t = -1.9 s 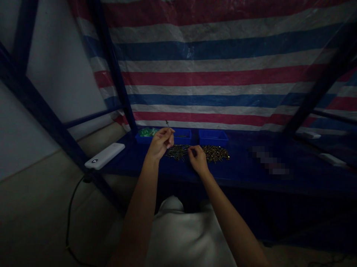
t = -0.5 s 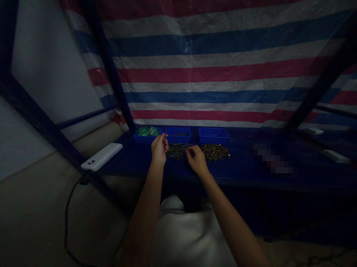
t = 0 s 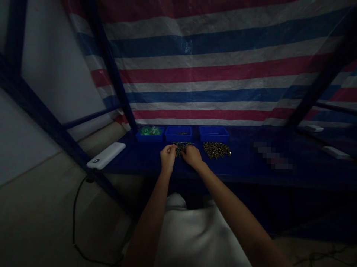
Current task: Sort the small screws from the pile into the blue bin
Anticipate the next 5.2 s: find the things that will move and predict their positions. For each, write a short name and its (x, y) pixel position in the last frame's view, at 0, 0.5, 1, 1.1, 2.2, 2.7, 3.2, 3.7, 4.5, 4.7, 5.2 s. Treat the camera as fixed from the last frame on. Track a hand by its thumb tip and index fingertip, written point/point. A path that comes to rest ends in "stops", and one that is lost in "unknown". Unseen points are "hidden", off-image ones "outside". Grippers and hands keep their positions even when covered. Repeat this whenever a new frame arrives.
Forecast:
small dark screw: hidden (182, 146) (185, 146) (185, 146) (186, 131) (186, 138) (181, 125) hidden hidden hidden hidden
left hand: (175, 144)/(177, 148) (175, 145)/(177, 148) (187, 150)/(187, 150) (187, 151)/(187, 151) (185, 136)/(185, 137) (183, 141)/(182, 142) (180, 125)/(181, 127) (171, 131)/(172, 131) (183, 149)/(185, 149) (186, 147)/(187, 148) (183, 141)/(183, 143)
right hand: (182, 152)/(183, 154) (183, 146)/(183, 148) (186, 141)/(186, 144) (187, 141)/(187, 144) (196, 146)/(196, 145) (196, 147)/(195, 146) (196, 146)/(195, 146) (193, 148)/(192, 147) (185, 140)/(184, 141) (185, 140)/(184, 142) (195, 141)/(194, 141)

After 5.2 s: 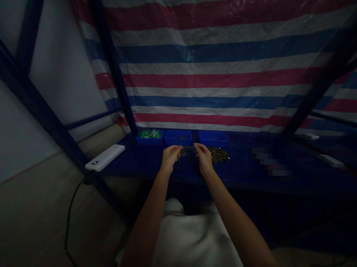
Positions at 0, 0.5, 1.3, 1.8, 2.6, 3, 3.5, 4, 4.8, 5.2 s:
small dark screw: (181, 143) (185, 139) (182, 129) (177, 136) hidden hidden hidden hidden hidden hidden
small dark screw: hidden hidden hidden hidden hidden (183, 150) (182, 138) (184, 142) (178, 131) (177, 137)
left hand: (183, 145)/(183, 148) (186, 144)/(185, 146) (179, 135)/(180, 136) (173, 135)/(175, 137) (179, 152)/(178, 153) (183, 154)/(183, 155) (180, 142)/(181, 144) (181, 145)/(179, 147) (176, 133)/(177, 135) (174, 135)/(175, 137)
right hand: (195, 146)/(194, 145) (195, 152)/(194, 152) (195, 152)/(194, 152) (191, 153)/(190, 152) (189, 152)/(187, 152) (189, 149)/(185, 150) (197, 151)/(193, 148) stops

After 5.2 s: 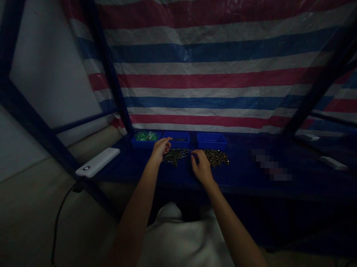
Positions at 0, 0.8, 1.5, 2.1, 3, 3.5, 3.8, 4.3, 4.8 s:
small dark screw: hidden hidden (183, 149) (185, 149) (176, 144) (169, 144) (179, 152) hidden hidden
small dark screw: hidden hidden hidden hidden hidden hidden hidden (180, 149) (187, 146)
left hand: (171, 138)/(172, 140) (172, 151)/(173, 154) (185, 154)/(186, 156) (185, 153)/(184, 157) (175, 147)/(175, 149) (170, 148)/(171, 148) (178, 153)/(178, 153) (174, 153)/(174, 153) (169, 153)/(167, 150)
right hand: (194, 157)/(190, 154) (186, 154)/(186, 153) (184, 151)/(184, 152) (188, 151)/(188, 152) (193, 155)/(193, 155) (194, 155)/(193, 154) (187, 153)/(186, 150) (183, 149)/(181, 150) (189, 143)/(187, 143)

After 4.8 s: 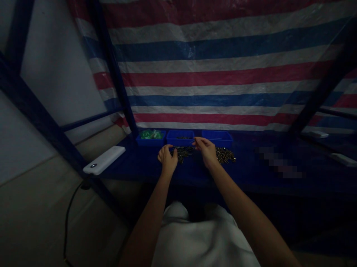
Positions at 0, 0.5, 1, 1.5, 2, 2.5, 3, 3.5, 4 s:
small dark screw: (194, 142) (194, 138) (196, 138) (191, 126) (181, 137) hidden hidden hidden hidden
right hand: (197, 139)/(194, 139) (195, 135)/(195, 139) (199, 131)/(198, 136) (193, 120)/(192, 123) (184, 135)/(184, 137) (180, 152)/(181, 152) (183, 156)/(180, 155) (183, 156)/(180, 155) (194, 133)/(194, 131)

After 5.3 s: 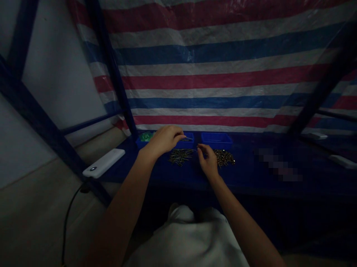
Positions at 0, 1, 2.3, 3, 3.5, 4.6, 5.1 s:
small dark screw: (189, 139) (175, 135) hidden hidden hidden hidden hidden
small dark screw: hidden hidden hidden hidden hidden (189, 142) (179, 150)
left hand: (182, 135)/(181, 137) (174, 131)/(175, 136) (167, 150)/(168, 148) stops
right hand: (200, 150)/(198, 146) (198, 153)/(194, 149) (182, 160)/(182, 161) (180, 159)/(180, 160) (183, 155)/(181, 154) (194, 142)/(193, 144) (182, 153)/(180, 153)

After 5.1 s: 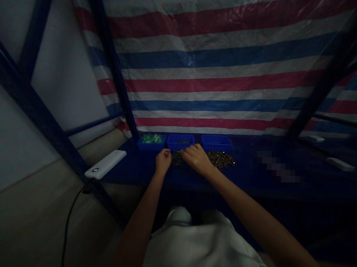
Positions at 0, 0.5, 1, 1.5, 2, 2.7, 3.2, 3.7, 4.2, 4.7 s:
small dark screw: (181, 151) (194, 136) (184, 138) hidden hidden hidden hidden hidden hidden hidden
small dark screw: hidden hidden hidden hidden hidden (186, 155) (184, 153) (194, 146) (185, 151) (200, 135)
left hand: (169, 154)/(171, 152) (169, 154)/(171, 151) (169, 154)/(171, 151) (169, 154)/(171, 151) (169, 154)/(171, 152) (183, 158)/(185, 156) (180, 154)/(181, 156) (178, 149)/(179, 151) (184, 155)/(184, 157) (168, 148)/(169, 150)
right hand: (183, 155)/(181, 155) (198, 135)/(198, 136) (187, 137)/(187, 136) (193, 170)/(194, 168) (193, 168)/(193, 170) (191, 158)/(189, 160) (189, 153)/(188, 153) (196, 152)/(193, 145) (189, 153)/(185, 150) (200, 136)/(196, 136)

